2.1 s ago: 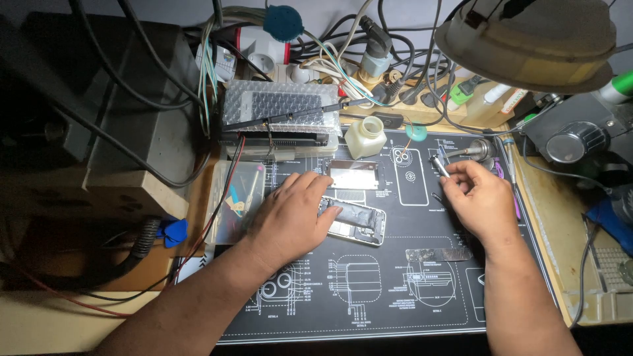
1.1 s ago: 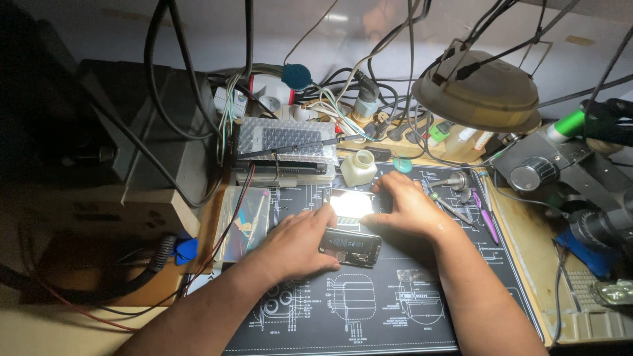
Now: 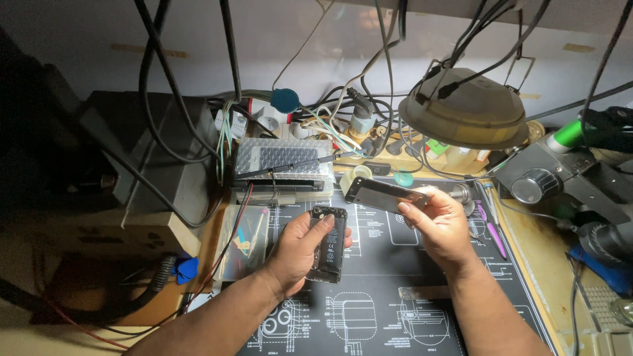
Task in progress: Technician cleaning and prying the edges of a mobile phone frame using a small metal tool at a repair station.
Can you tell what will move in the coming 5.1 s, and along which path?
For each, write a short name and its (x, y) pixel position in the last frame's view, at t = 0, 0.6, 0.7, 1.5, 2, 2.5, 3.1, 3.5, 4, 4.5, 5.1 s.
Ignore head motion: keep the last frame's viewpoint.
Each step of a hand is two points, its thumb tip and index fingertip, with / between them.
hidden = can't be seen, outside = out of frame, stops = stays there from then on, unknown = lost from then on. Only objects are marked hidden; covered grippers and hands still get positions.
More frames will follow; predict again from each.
opened smartphone body: (327, 244) (335, 254) (335, 254) (331, 252) (334, 251) (335, 241) (332, 234) (336, 240) (339, 245) stops
black phone back cover: (386, 197) (379, 250) (369, 250) (341, 253) (345, 256) (362, 216) (352, 240) (343, 241) (343, 245) stops
left hand: (331, 218)/(338, 222) (322, 204)/(356, 229) (323, 203)/(358, 228) (325, 210)/(356, 230) (326, 209)/(354, 227) (311, 197)/(347, 206) (314, 197)/(347, 207) (325, 206)/(351, 215) (330, 209)/(363, 226) (338, 218)/(355, 222) (350, 236)/(359, 229)
right hand: (402, 208)/(407, 204) (389, 234)/(384, 220) (380, 233)/(375, 201) (347, 244)/(345, 214) (358, 245)/(359, 224) (379, 228)/(389, 216) (353, 259)/(357, 229) (347, 257)/(345, 203) (347, 253)/(345, 209) (348, 251)/(348, 206) (352, 253)/(351, 208)

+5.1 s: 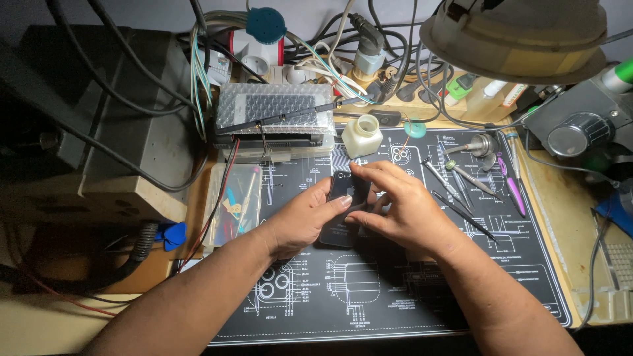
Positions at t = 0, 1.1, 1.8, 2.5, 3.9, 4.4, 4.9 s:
opened smartphone body: (343, 209) (346, 208) (359, 206) (359, 195) (364, 190) (351, 193) (344, 200)
black phone back cover: (344, 209) (346, 208) (359, 206) (359, 196) (364, 195) (351, 193) (344, 200)
left hand: (351, 196)/(361, 188) (355, 208)/(357, 205) (355, 226)/(355, 219) (349, 202)/(350, 190) (344, 202)/(349, 195) (337, 185)/(338, 179) (324, 177)/(334, 187)
right hand: (352, 215)/(352, 165) (371, 188)/(368, 187) (380, 210)/(373, 196) (370, 207)/(375, 199) (384, 197)/(377, 195) (358, 204)/(366, 212) (343, 216)/(345, 225)

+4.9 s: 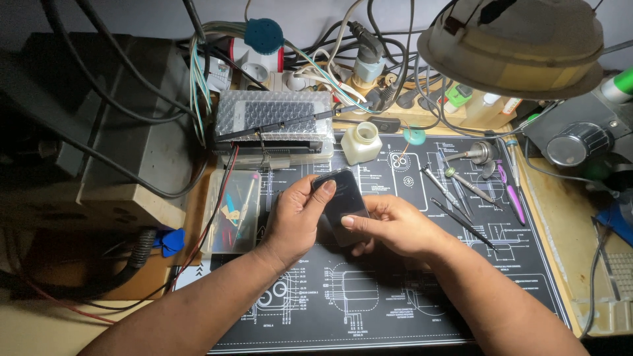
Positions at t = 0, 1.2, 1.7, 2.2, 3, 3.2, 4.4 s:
left hand: (323, 184)/(333, 194) (321, 188)/(331, 201) (324, 185)/(333, 195) (328, 194)/(338, 200) (336, 197)/(345, 201) (329, 199)/(336, 201) (335, 207)/(339, 207)
right hand: (341, 223)/(343, 232) (331, 220)/(340, 227) (349, 204)/(353, 228) (352, 200)/(363, 223) (348, 206)/(359, 204) (349, 205)/(359, 203) (353, 205)/(354, 187)

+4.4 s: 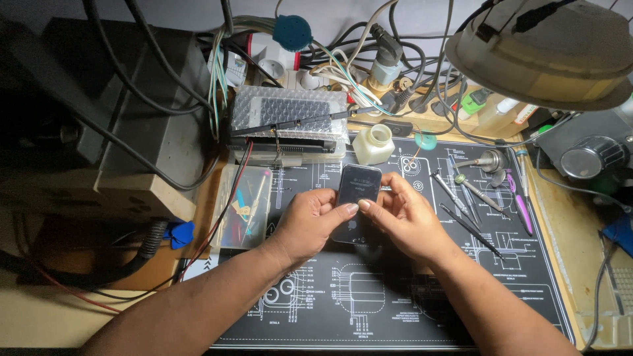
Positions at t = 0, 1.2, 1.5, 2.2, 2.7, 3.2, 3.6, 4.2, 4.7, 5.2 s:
opened smartphone body: (355, 204) (342, 202) (350, 200) (358, 201) (355, 193) (337, 205) (340, 201) (339, 201) (340, 209) (343, 209)
black phone back cover: (355, 204) (342, 202) (350, 200) (360, 201) (355, 193) (337, 205) (340, 201) (339, 201) (336, 211) (339, 212)
silver precision screwdriver: (452, 195) (452, 195) (452, 195) (452, 195) (449, 194) (447, 194) (461, 167) (433, 178) (457, 177) (440, 216)
left hand: (346, 208)/(349, 208) (342, 203)/(352, 192) (349, 197)/(338, 210) (361, 215)/(374, 201) (354, 204)/(360, 194) (353, 208)/(345, 192) (366, 220)/(345, 189) (360, 216)/(350, 194) (354, 230)/(346, 204) (348, 227)/(338, 199)
right hand: (365, 207)/(366, 189) (333, 249)/(347, 189) (330, 241)/(360, 183) (341, 240)/(384, 163) (427, 172)/(426, 141) (446, 200)/(459, 204) (457, 168)/(455, 164) (418, 196)/(414, 187) (431, 191)/(430, 177) (406, 222)/(406, 212)

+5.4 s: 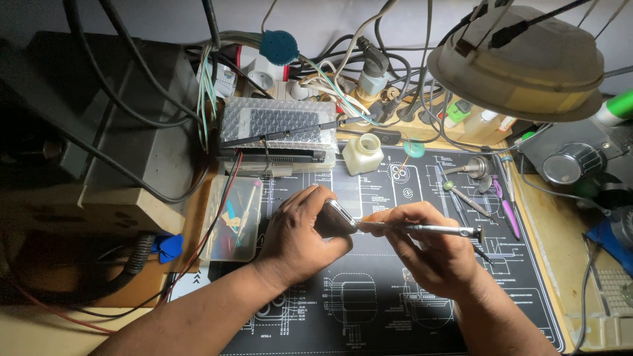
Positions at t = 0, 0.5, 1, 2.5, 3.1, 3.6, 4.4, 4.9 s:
silver precision screwdriver: (423, 228) (420, 229) (420, 230) (418, 228) (416, 219) (416, 221) (419, 217) (418, 214)
right hand: (394, 236)/(389, 224) (395, 235)/(386, 222) (396, 238)/(385, 220) (383, 237)/(383, 225) (380, 229)/(487, 232) (421, 231)/(467, 205) (413, 231)/(473, 207) (424, 224)/(473, 206)

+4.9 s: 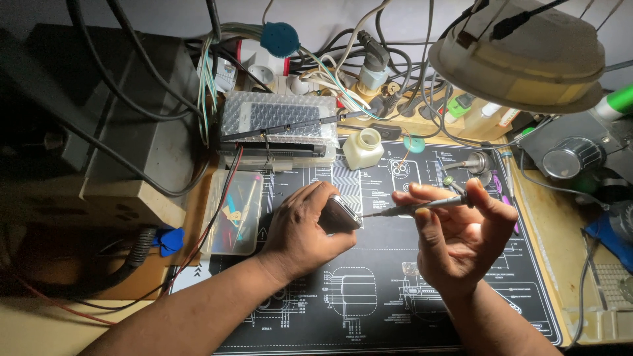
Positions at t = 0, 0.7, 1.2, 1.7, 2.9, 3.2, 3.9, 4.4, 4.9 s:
opened smartphone body: (337, 216) (337, 215) (339, 214) (339, 212) (341, 215) (332, 207) (326, 205) (334, 216) (338, 221)
black phone back cover: (334, 219) (334, 218) (336, 217) (336, 215) (338, 218) (329, 209) (323, 208) (329, 219) (333, 223)
silver precision screwdriver: (417, 207) (418, 204) (418, 200) (417, 201) (417, 196) (448, 185) (426, 182) (426, 184) (407, 198)
left hand: (349, 233)/(332, 207) (349, 233)/(332, 205) (347, 232)/(331, 206) (349, 232)/(330, 202) (347, 232)/(336, 205) (343, 223)/(328, 188) (349, 218)/(327, 194) (352, 231)/(336, 201) (354, 235)/(341, 210)
right hand: (424, 217)/(472, 199) (424, 210)/(472, 194) (420, 203)/(467, 186) (417, 214)/(470, 189) (417, 200)/(470, 181) (449, 186)/(451, 181) (411, 198)/(411, 189) (405, 193)/(402, 184) (392, 208)/(389, 194)

